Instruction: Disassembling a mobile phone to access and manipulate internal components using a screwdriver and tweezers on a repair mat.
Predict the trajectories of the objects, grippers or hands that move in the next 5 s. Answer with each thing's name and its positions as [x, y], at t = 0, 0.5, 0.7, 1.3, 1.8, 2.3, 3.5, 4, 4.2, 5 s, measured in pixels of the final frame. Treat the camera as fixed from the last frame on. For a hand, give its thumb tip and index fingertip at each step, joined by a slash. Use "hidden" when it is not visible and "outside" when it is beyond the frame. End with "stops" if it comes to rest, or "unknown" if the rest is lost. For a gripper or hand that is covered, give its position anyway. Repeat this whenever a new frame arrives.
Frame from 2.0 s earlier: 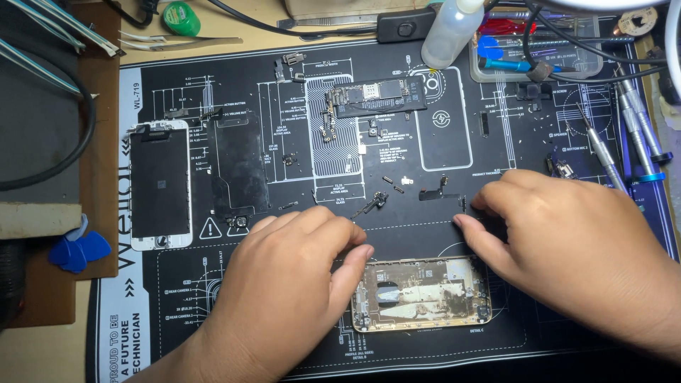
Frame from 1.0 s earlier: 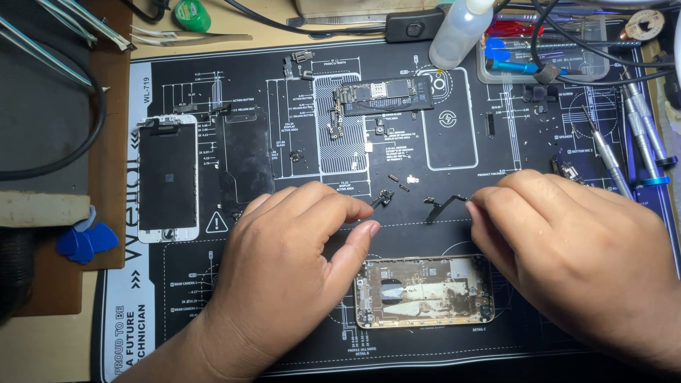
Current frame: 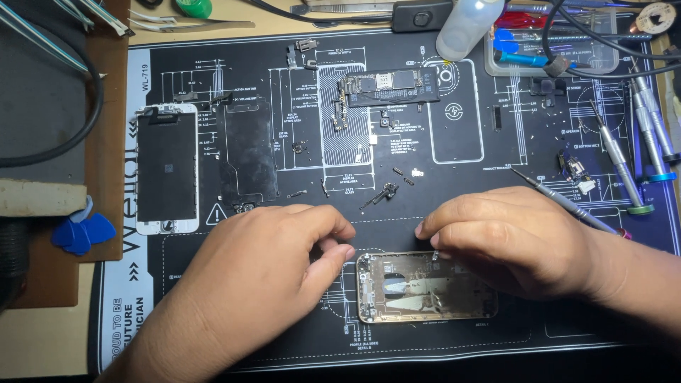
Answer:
small black flex cable: [436, 255] [469, 268] [463, 250] [461, 248] [449, 226] [454, 224] [378, 289] [377, 285] stops
left hand: [343, 251]/[345, 241] [438, 291]/[435, 250] [445, 278]/[445, 249] [430, 267]/[431, 260] [423, 252]/[416, 246] [416, 248]/[420, 227] [346, 292]/[338, 278] [362, 300]/[351, 289] [365, 293]/[350, 293] [362, 286]/[353, 291]
right hand: [458, 255]/[437, 241] [442, 266]/[439, 277] [440, 264]/[442, 269] [433, 269]/[429, 273] [444, 252]/[440, 228] [447, 240]/[452, 229] [393, 315]/[404, 300] [394, 304]/[404, 295] [392, 308]/[405, 296] [408, 257]/[411, 231]

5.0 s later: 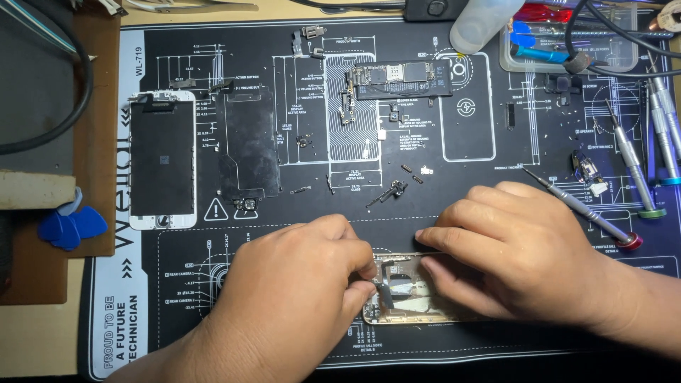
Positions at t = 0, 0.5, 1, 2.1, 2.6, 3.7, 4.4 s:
left hand: [367, 287]/[358, 291] [366, 285]/[351, 292] [372, 270]/[360, 254] [393, 268]/[387, 261] [392, 261]/[383, 259] [396, 255]/[381, 253] [402, 269]/[382, 269]
right hand: [418, 259]/[422, 233] [400, 262]/[416, 251] [401, 262]/[419, 251] [442, 248]/[429, 248] [428, 256]/[427, 251] [411, 256]/[424, 252] [421, 262]/[433, 258]

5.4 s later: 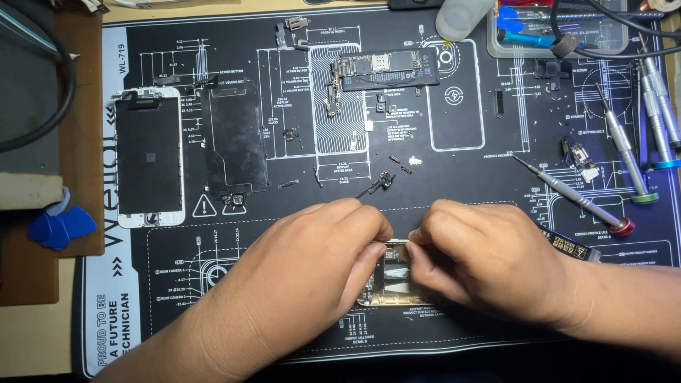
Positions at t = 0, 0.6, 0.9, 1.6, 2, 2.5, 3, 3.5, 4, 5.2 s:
gold phone rear housing: [419, 272] [420, 275] [419, 273] [421, 276] [424, 281] [427, 283] stops
silver screwdriver with red cap: [572, 195] [572, 195] [572, 195] [572, 195] [572, 195] [572, 195] [565, 189] [535, 185] [487, 167] [465, 181]
left hand: [379, 250]/[381, 244] [373, 251]/[371, 257] [374, 241]/[387, 245] [387, 261]/[391, 245] [381, 259]/[368, 263] [375, 261]/[368, 265] [374, 258]/[378, 263] [375, 257]/[377, 263] [377, 260]/[381, 260] [376, 259]/[385, 258]
right hand: [414, 242]/[442, 248] [412, 246]/[439, 249] [414, 244]/[438, 245] [413, 247]/[437, 248] [406, 252]/[422, 249] [428, 251]/[409, 224] [562, 193]/[586, 197] [561, 205]/[577, 206] [521, 212]/[499, 158] [502, 204]/[469, 176]

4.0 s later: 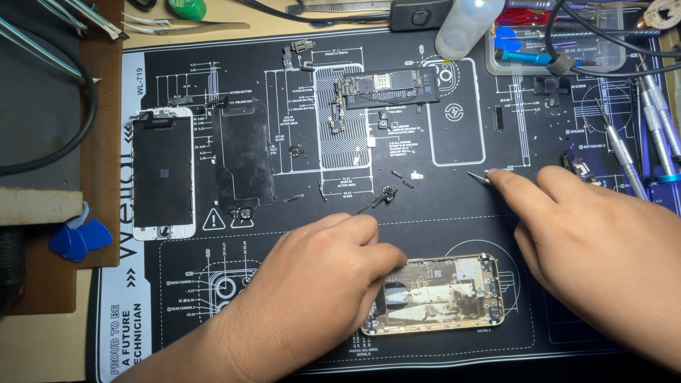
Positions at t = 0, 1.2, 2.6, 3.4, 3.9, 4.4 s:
silver screwdriver with red cap: [487, 181] [465, 195] hidden [521, 210] [546, 196] [565, 152]
left hand: [380, 273]/[384, 272] [379, 271]/[387, 270] [376, 271]/[392, 270] [379, 266]/[389, 269] [384, 262]/[377, 267] [370, 275]/[367, 275]
right hand: [522, 225]/[500, 171] [503, 217]/[470, 190] [504, 227]/[452, 191] [512, 221]/[506, 204] [552, 242]/[487, 176] [523, 164]/[493, 156]

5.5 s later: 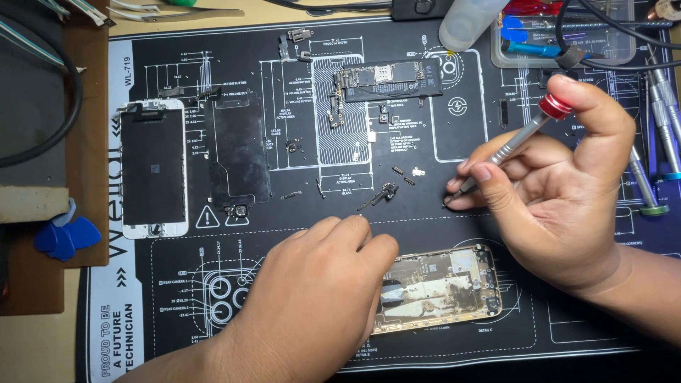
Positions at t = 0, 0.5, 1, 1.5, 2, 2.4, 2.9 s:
gold phone rear housing: [430, 288] [432, 289] [431, 290] [431, 290] [429, 286] [424, 282] [422, 275]
silver screwdriver with red cap: [509, 148] [510, 143] [505, 143] [507, 135] [510, 135] [510, 137] [547, 158]
left hand: [361, 279]/[364, 277] [360, 276]/[363, 276] [360, 273]/[362, 278] [360, 272]/[362, 278] [363, 272]/[361, 277] [363, 267]/[350, 280] [359, 265]/[350, 272]
right hand: [477, 170]/[550, 96] [478, 162]/[552, 87] [483, 163]/[539, 84] [498, 150]/[546, 71] [496, 152]/[553, 74] [495, 154]/[555, 75] [518, 172]/[530, 147]

